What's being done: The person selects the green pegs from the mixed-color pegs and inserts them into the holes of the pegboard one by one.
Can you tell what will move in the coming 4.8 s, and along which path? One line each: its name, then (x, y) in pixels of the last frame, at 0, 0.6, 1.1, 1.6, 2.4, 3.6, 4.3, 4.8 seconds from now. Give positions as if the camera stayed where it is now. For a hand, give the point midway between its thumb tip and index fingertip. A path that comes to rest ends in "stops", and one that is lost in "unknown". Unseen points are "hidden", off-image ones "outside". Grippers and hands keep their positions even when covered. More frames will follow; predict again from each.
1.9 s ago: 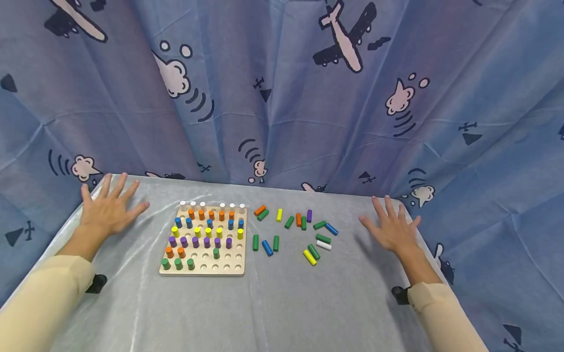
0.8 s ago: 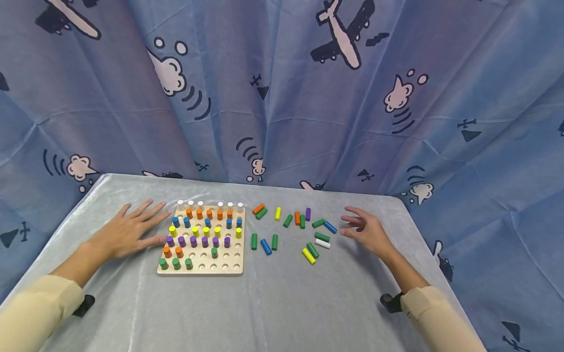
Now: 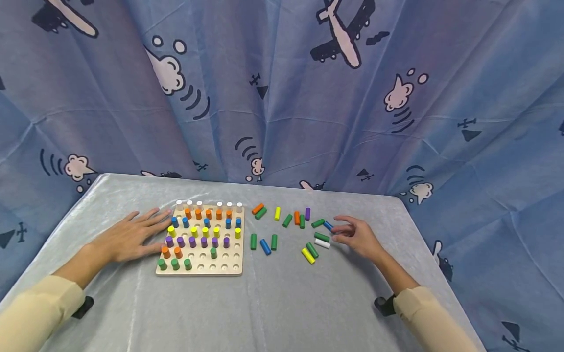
green wooden peg: (322, 237) (322, 237) (322, 237) (322, 237) (318, 235) (270, 239) (246, 248) (237, 251)
right hand: (342, 228) (337, 231) (337, 233) (337, 229) (326, 223) (278, 228) (253, 237) (245, 243)

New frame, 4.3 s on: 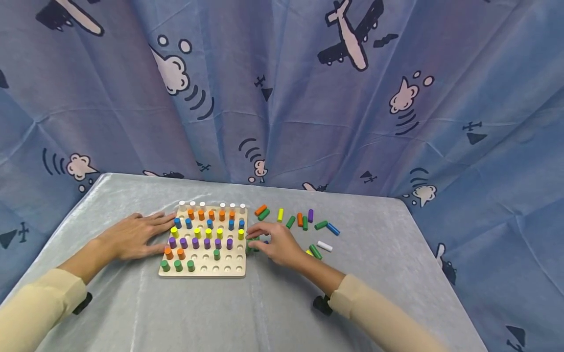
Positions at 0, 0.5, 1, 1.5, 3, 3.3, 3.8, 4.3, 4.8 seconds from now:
green wooden peg: (321, 225) (321, 225) (321, 225) (321, 225) (321, 225) (321, 224) (316, 223) (291, 227) (265, 240)
right hand: (257, 239) (248, 244) (246, 247) (248, 247) (324, 221) (324, 222) (320, 220) (297, 225) (271, 237)

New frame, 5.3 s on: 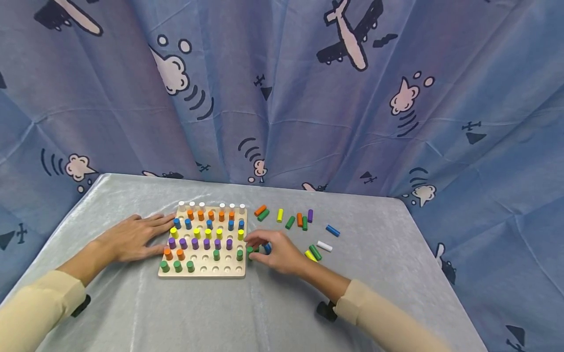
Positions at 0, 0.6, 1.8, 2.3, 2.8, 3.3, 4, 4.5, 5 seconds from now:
green wooden peg: (249, 250) (240, 262) stops
green wooden peg: (316, 252) (316, 252) (316, 252) (316, 252) (316, 252) (316, 253) (310, 242) (307, 242) (292, 233)
right hand: (256, 249) (248, 258) (255, 253) (302, 235) (319, 239) (319, 243) (316, 244) (312, 236) (297, 231)

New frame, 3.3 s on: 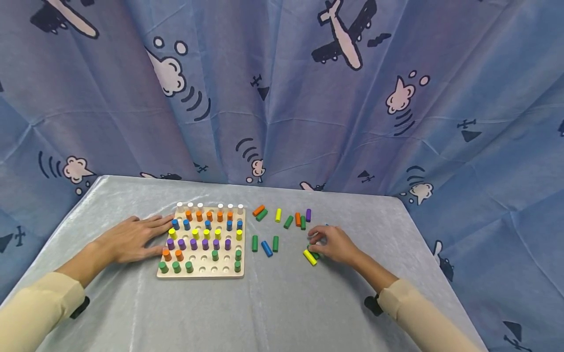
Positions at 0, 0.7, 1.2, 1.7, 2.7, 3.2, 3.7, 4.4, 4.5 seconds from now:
green wooden peg: (314, 252) (308, 241) (305, 241) (289, 232) (247, 233) (230, 245) (227, 251) stops
right hand: (317, 242) (314, 243) (310, 235) (294, 230) (252, 225) (238, 239) (236, 244) stops

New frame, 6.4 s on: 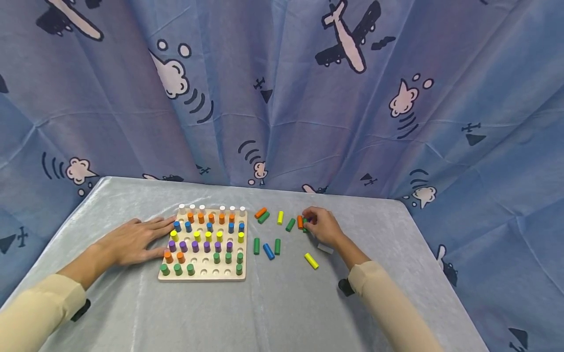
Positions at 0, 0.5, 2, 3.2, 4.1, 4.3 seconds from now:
green wooden peg: (306, 226) (304, 226) (266, 233) (227, 264) (228, 267) (227, 270)
right hand: (312, 220) (311, 221) (270, 234) (231, 261) (234, 263) (238, 258)

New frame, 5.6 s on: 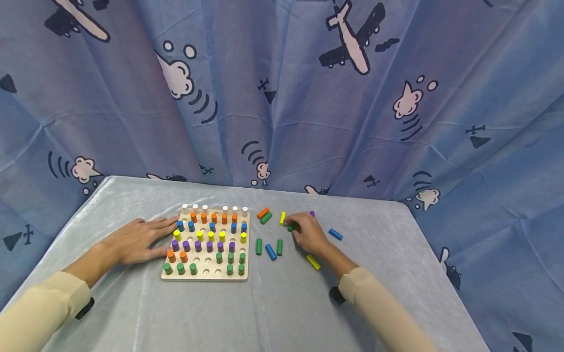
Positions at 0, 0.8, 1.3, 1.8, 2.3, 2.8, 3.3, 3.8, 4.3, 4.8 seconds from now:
green wooden peg: (292, 227) (291, 226) (281, 225) (261, 229) (240, 240) (224, 254) (218, 265) stops
right hand: (298, 227) (295, 227) (288, 223) (268, 228) (250, 237) (235, 249) (227, 258) (226, 261) (226, 261) (237, 248)

